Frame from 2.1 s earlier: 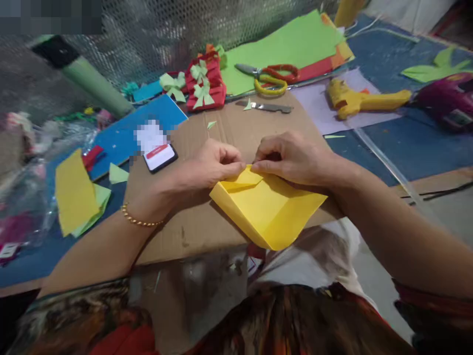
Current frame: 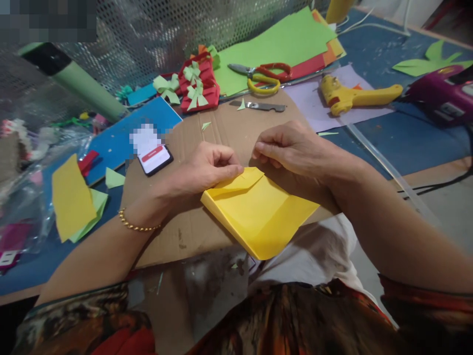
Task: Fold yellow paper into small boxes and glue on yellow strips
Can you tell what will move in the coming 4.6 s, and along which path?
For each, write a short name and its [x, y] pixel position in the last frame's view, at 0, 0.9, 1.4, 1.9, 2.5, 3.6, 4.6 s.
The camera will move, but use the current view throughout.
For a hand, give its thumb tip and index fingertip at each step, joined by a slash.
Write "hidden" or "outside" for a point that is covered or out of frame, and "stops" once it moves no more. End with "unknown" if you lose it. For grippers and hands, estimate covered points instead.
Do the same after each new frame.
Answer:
partly folded yellow paper box: [259, 211] [263, 213] [263, 211] [262, 210] [261, 213] [264, 213] [274, 210]
left hand: [246, 173]/[231, 179] [249, 170]/[234, 181] [252, 170]/[230, 180] [247, 172]/[237, 177] [247, 175]/[241, 177] [253, 180]/[241, 181] [253, 179]/[240, 182]
right hand: [257, 148]/[263, 165] [250, 168]/[263, 174] [251, 168]/[263, 173] [252, 167]/[261, 173] [251, 170]/[261, 176] [252, 171]/[263, 177] [243, 164]/[261, 171]

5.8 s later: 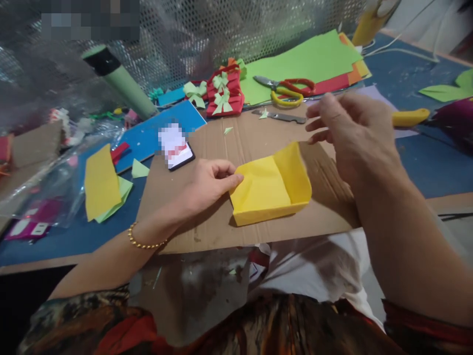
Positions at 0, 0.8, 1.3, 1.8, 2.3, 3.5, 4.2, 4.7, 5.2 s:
partly folded yellow paper box: [270, 185] [259, 196] [259, 198] [261, 200] [261, 199] [263, 199] [262, 203] stops
left hand: [244, 179]/[237, 188] [234, 183]/[237, 180] [235, 184]/[251, 172] [237, 184]/[252, 177] [241, 183]/[250, 179] [238, 186]/[252, 180] [238, 187]/[248, 175] [238, 190]/[250, 179] [237, 190]/[249, 179]
right hand: [310, 101]/[306, 121] [266, 157]/[271, 186] [263, 173]/[269, 192] [277, 156]/[281, 167] [271, 164]/[269, 170] [259, 172]/[271, 175] [268, 174]/[265, 186] [268, 176]/[266, 186] [271, 176]/[269, 189]

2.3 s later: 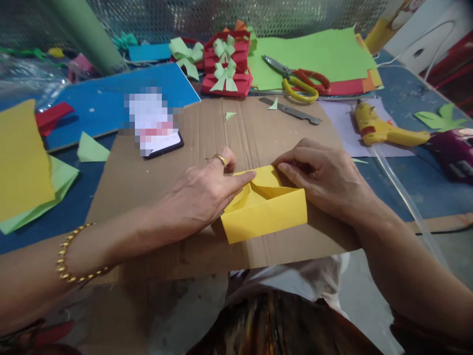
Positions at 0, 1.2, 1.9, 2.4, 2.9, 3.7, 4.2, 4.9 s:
left hand: [241, 185]/[249, 179] [237, 187]/[251, 180] [237, 189]/[247, 174] [235, 192]/[250, 179] [235, 191]/[249, 180] [234, 192]/[250, 193] [228, 198]/[251, 191] [229, 198]/[252, 190]
right hand: [278, 166]/[274, 172] [265, 174]/[277, 179] [275, 177]/[270, 191] [275, 180]/[271, 191] [279, 180]/[274, 195] [284, 180]/[275, 196] [284, 182]/[274, 197] [283, 179]/[273, 193]

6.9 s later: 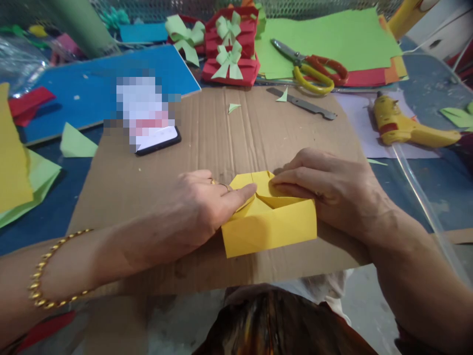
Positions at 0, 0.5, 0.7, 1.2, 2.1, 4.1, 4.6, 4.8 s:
left hand: [234, 192]/[253, 192] [234, 197]/[254, 191] [234, 198]/[254, 193] [244, 189]/[246, 196] [242, 192]/[251, 198] [236, 190]/[259, 198] unknown
right hand: [281, 185]/[283, 201] [281, 185]/[282, 199] [281, 183]/[280, 200] [282, 181]/[281, 195] [284, 185]/[282, 201] [304, 187]/[280, 193] [303, 181]/[278, 191] [296, 183]/[272, 190]

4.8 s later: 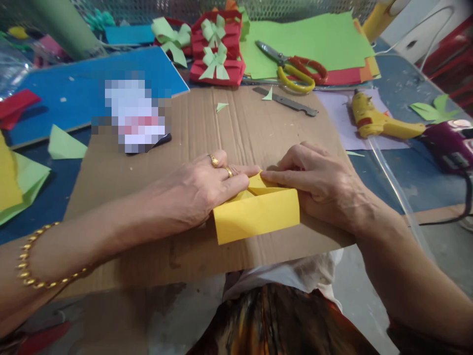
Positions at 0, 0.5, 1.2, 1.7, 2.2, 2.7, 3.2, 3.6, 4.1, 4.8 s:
partly folded yellow paper box: [256, 206] [254, 202] [253, 206] [252, 203] [251, 206] [250, 202] [248, 194] [244, 183] [244, 182] [241, 173]
left hand: [230, 188]/[244, 194] [236, 181]/[238, 194] [235, 192]/[243, 186] [240, 181]/[228, 185] [231, 193]/[244, 186] [223, 186]/[244, 187] [229, 176]/[237, 179] [225, 171]/[219, 168] [223, 175]/[215, 170] [257, 154]/[239, 154]
right hand: [282, 176]/[261, 184] [278, 175]/[258, 180] [269, 191]/[257, 191] [274, 186]/[256, 190] [277, 189]/[257, 192] [261, 170]/[257, 178] [262, 165]/[259, 166] [258, 161]/[255, 160] [252, 160]/[250, 161] [258, 143]/[261, 142]

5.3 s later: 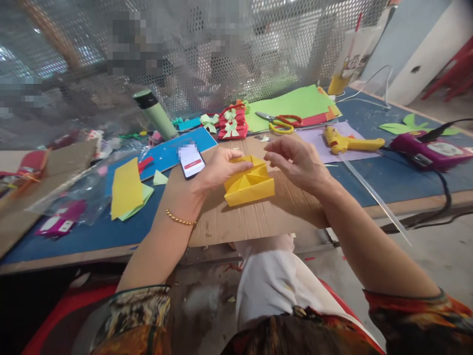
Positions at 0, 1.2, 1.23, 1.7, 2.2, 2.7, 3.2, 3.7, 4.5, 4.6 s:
partly folded yellow paper box: [249, 181] [253, 188] [254, 189] [258, 192] [258, 192] [256, 189] [257, 188] [251, 175] [260, 174] [260, 174]
left hand: [257, 167]/[248, 170] [271, 176]/[258, 174] [272, 177]/[259, 174] [271, 180]/[263, 175] [266, 178]/[257, 175] [264, 169]/[257, 170] [267, 168]/[260, 171] [266, 152]/[247, 166] [265, 154]/[249, 166] [264, 155]/[251, 164]
right hand: [261, 156]/[263, 155] [261, 164]/[257, 162] [262, 164]/[257, 162] [261, 163]/[257, 155] [260, 165]/[257, 157] [260, 159]/[259, 153] [262, 155]/[260, 151] [254, 159]/[261, 146] [265, 151]/[267, 156] [264, 149]/[268, 155]

